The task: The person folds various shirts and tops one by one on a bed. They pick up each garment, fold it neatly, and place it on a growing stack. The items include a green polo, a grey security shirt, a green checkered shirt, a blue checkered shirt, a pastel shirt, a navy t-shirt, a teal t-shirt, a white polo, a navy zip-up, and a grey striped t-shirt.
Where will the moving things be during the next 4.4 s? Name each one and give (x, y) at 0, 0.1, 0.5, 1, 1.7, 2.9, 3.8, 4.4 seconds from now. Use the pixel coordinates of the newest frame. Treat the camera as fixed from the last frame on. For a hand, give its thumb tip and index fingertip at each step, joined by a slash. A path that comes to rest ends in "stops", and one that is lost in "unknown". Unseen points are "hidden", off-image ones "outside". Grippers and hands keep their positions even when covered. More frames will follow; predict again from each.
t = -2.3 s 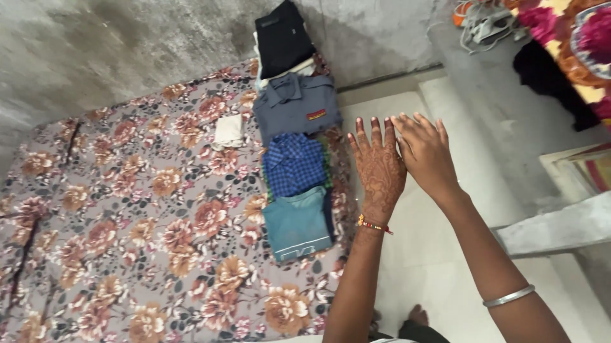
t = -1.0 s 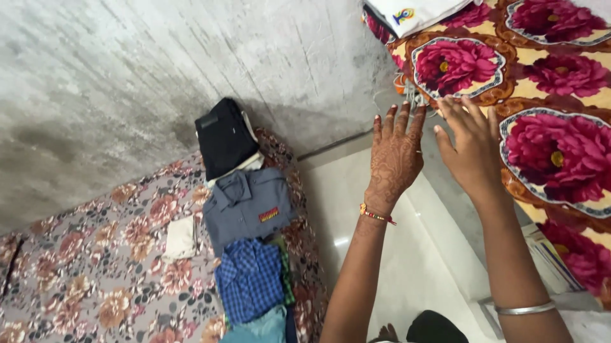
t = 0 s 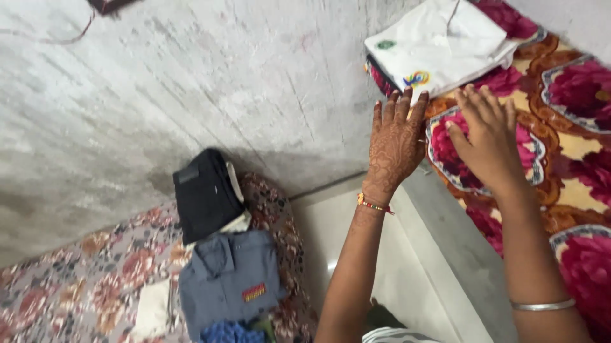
white polo shirt: (437, 46) (437, 46) (437, 46) (437, 46) (416, 59) (424, 87) (406, 111) (384, 148)
left hand: (423, 123)/(424, 90) (409, 106)/(412, 69) (401, 77)/(405, 47) (418, 89)/(417, 60) (401, 80)/(411, 68) (393, 55)/(398, 58) (346, 88)/(354, 87) (313, 129)/(321, 125)
right hand: (448, 124)/(458, 89) (439, 101)/(449, 67) (420, 77)/(430, 51) (427, 80)/(439, 60) (439, 76)/(443, 83) (450, 69)/(444, 70) (451, 78)/(433, 77) (432, 119)/(414, 111)

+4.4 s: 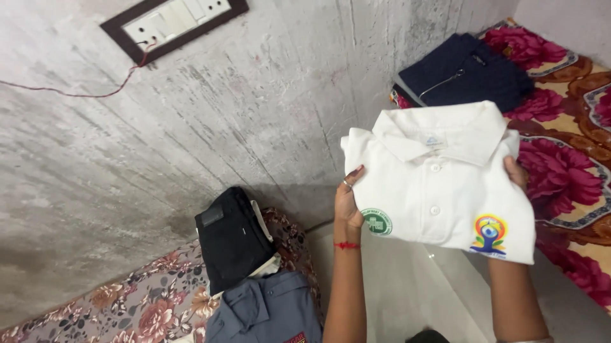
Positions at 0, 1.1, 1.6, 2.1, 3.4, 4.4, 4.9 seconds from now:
white polo shirt: (437, 183) outside outside outside outside outside outside
left hand: (359, 169)/(365, 163) outside outside outside outside outside outside
right hand: (511, 159)/(478, 145) outside/(546, 301) outside outside outside outside outside

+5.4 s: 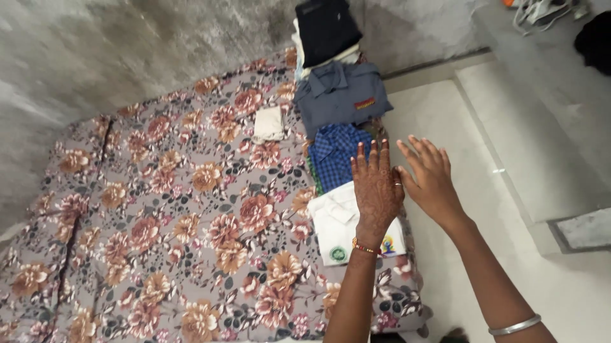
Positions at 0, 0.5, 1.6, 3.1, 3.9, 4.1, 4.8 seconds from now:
left hand: (394, 171)/(383, 141) (526, 122)/(511, 88) outside outside outside outside outside
right hand: (400, 171)/(401, 142) (529, 124)/(531, 88) outside outside outside outside outside

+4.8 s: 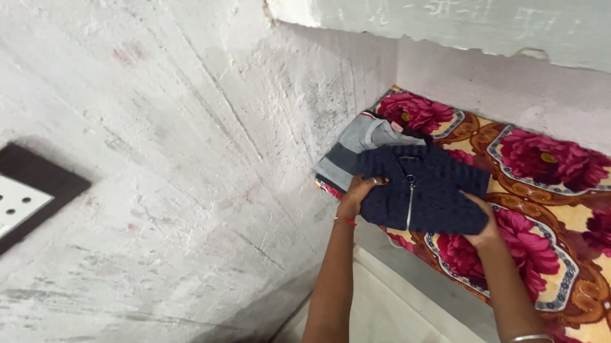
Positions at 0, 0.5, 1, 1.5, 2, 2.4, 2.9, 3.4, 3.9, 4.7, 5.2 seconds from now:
navy zip-up top: (420, 191) (446, 217) (434, 323) outside outside outside hidden hidden hidden hidden outside
left hand: (380, 179)/(371, 173) (371, 217)/(380, 197) (341, 342)/(354, 320) outside outside outside unknown
right hand: (463, 193)/(453, 190) (527, 204)/(501, 195) (511, 283)/(476, 266) outside outside outside unknown

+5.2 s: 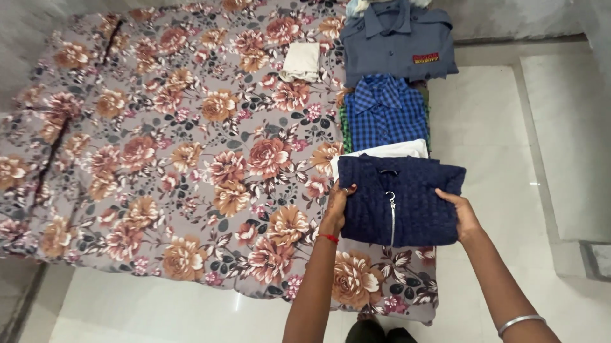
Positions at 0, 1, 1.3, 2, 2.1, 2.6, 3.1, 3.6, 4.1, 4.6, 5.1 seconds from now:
navy zip-up top: (399, 200) (383, 207) (383, 207) (383, 207) (383, 207) (383, 207) (383, 207) hidden hidden hidden hidden
left hand: (356, 185)/(355, 175) (413, 191)/(402, 160) (462, 200)/(456, 158) outside outside outside outside outside outside outside outside
right hand: (437, 192)/(428, 195) (411, 188)/(422, 160) (457, 195)/(467, 159) outside outside outside outside outside outside outside outside

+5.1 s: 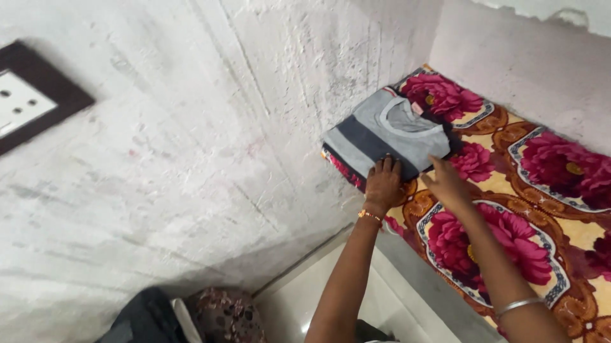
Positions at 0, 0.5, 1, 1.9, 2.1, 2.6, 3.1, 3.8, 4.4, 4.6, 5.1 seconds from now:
grey striped t-shirt: (387, 136) (380, 125) (409, 156) (411, 155) (402, 174) (354, 255) outside outside hidden hidden hidden
left hand: (403, 187)/(397, 158) (395, 148)/(391, 140) (388, 144)/(363, 122) (367, 135)/(371, 129) (355, 163)/(351, 147) (295, 243)/(293, 215) outside/(266, 317) outside outside unknown
right hand: (422, 176)/(431, 155) (423, 149)/(428, 146) (465, 157)/(451, 158) (475, 148)/(465, 149) (467, 158)/(455, 154) (438, 213)/(425, 206) (444, 306)/(432, 289) outside outside outside unknown

